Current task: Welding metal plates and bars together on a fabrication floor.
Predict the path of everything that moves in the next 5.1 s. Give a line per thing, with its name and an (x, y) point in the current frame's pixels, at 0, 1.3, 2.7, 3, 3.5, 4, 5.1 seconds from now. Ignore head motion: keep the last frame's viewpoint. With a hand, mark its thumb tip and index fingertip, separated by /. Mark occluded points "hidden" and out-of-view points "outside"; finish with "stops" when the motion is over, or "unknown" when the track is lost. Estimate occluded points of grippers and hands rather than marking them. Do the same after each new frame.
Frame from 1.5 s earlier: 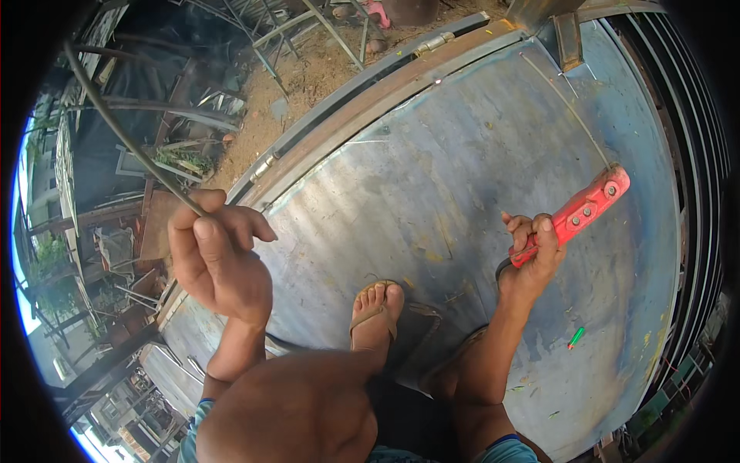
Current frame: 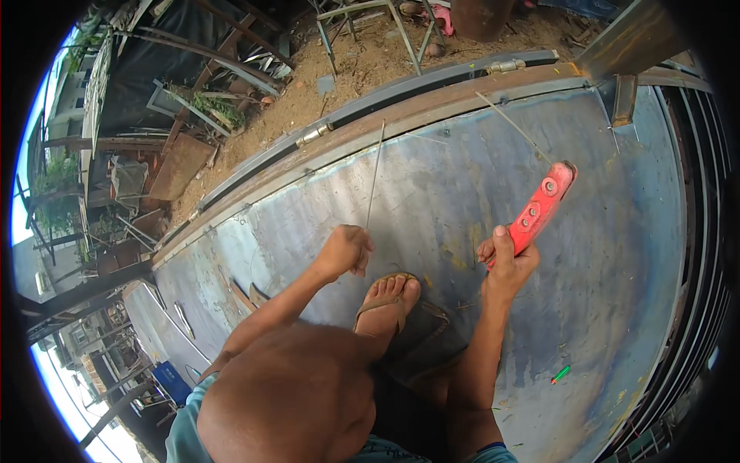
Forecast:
red welding electrode holder: (536, 212) (540, 224) (467, 182) (464, 186) (487, 216) (475, 235) (449, 236)
thin gray welding rod: (375, 179) (319, 123) (371, 185) (340, 127) (367, 179) (372, 174) (362, 167)
left hand: (364, 234)/(368, 251) (345, 213)/(354, 240) (371, 239)/(364, 259) (325, 201)/(340, 219) (357, 234)/(362, 252) (351, 223)/(356, 237) (326, 197)/(316, 210)
right hand: (501, 226)/(501, 235) (505, 236)/(503, 245) (444, 198)/(458, 199) (446, 204)/(460, 205) (463, 234)/(463, 247) (462, 258)/(448, 263) (431, 258)/(431, 262)

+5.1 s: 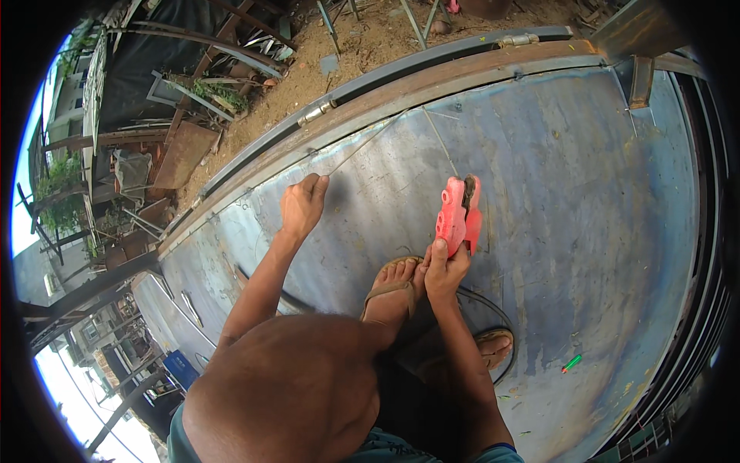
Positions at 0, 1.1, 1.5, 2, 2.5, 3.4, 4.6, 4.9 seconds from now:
red welding electrode holder: (459, 216) (462, 214) (458, 211) (452, 211) (440, 210) (449, 209) stops
thin gray welding rod: (364, 144) (381, 147) (380, 146) (381, 145) (378, 145) (375, 144) stops
left hand: (327, 176)/(316, 191) (349, 185)/(344, 206) (344, 182)/(336, 203) (345, 183)/(336, 205) (341, 181)/(332, 204) (336, 175)/(327, 198) (331, 170)/(323, 190) (332, 170)/(325, 191)
right hand: (440, 240)/(439, 244) (440, 237)/(441, 238) (436, 233)/(444, 232) (429, 232)/(446, 224) (421, 231)/(447, 220) stops

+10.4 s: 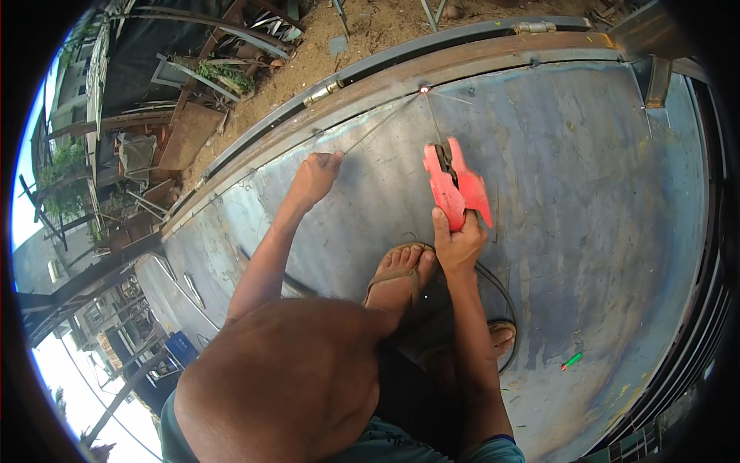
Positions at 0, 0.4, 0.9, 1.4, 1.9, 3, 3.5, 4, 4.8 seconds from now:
red welding electrode holder: (456, 186) (454, 185) (470, 193) (459, 186) (458, 182) (651, 286) (666, 360) (580, 354) (606, 353)
thin gray welding rod: (379, 124) (377, 126) (380, 126) (369, 111) (370, 115) (441, 172) (475, 199) (477, 229) (467, 254)
left hand: (340, 152)/(330, 176) (340, 152)/(328, 177) (341, 156)/(332, 182) (326, 135)/(315, 148) (329, 142)/(321, 154) (398, 210)/(398, 212) (429, 248)/(429, 250) (428, 263)/(427, 254) (421, 278)/(420, 269)
right hand: (434, 210)/(458, 199) (434, 209)/(458, 198) (445, 215)/(468, 201) (440, 209)/(458, 204) (439, 205)/(458, 203) (645, 272)/(629, 277) (634, 373)/(633, 388) (553, 354)/(550, 364) (585, 356)/(578, 361)

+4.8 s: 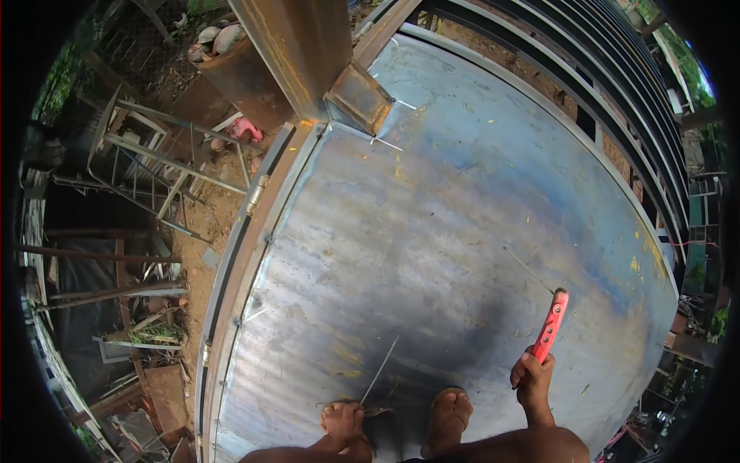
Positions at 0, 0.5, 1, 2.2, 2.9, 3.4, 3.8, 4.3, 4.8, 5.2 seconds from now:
red welding electrode holder: (549, 328) (720, 257) hidden (532, 76) (428, 113) (406, 129) (422, 111) (448, 87) (434, 81) (426, 74)
thin gray welding rod: (380, 369) (376, 361) (344, 351) (409, 148) (357, 142) outside outside (392, 17) (395, 13) (401, 9)
left hand: (362, 412)/(358, 406) (356, 403)/(349, 397) (319, 370)/(318, 371) (404, 194)/(407, 206) (336, 193)/(334, 210) outside outside (367, 32)/(373, 43) (375, 28)/(382, 39) (381, 27)/(387, 36)
right hand: (527, 354)/(528, 359) (705, 292)/(697, 310) unknown

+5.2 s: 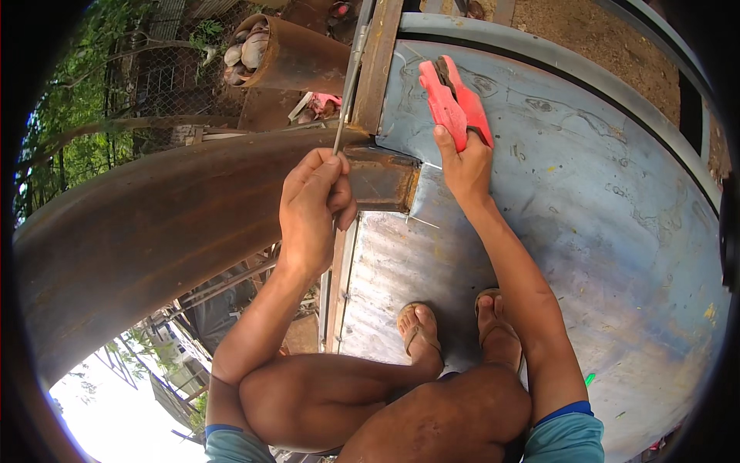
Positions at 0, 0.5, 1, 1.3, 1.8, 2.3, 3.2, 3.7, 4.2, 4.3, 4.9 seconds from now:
red welding electrode holder: (454, 105) (449, 102) (449, 102) (447, 101) (444, 101) (444, 101) (442, 101) (445, 102) (450, 174) (442, 178) (431, 187)
thin gray welding rod: (348, 87) (347, 87) (343, 88) (344, 90) (340, 92) (338, 94) (341, 95) (337, 95) (282, 104) (284, 106) (311, 108)
left hand: (331, 159)/(344, 172) (329, 155)/(346, 169) (326, 157)/(343, 171) (326, 159)/(343, 173) (322, 164)/(339, 177) (320, 168)/(337, 181) (326, 172)/(340, 187) (318, 172)/(334, 185) (275, 188)/(295, 199) (275, 187)/(295, 199) (293, 187)/(312, 202)
right hand: (436, 128)/(452, 138) (430, 126)/(451, 136) (429, 127)/(451, 134) (429, 127)/(450, 134) (426, 127)/(449, 133) (426, 126)/(449, 134) (425, 126)/(447, 134) (428, 126)/(450, 129) (433, 200)/(449, 201) (428, 207)/(445, 206) (418, 215)/(441, 213)

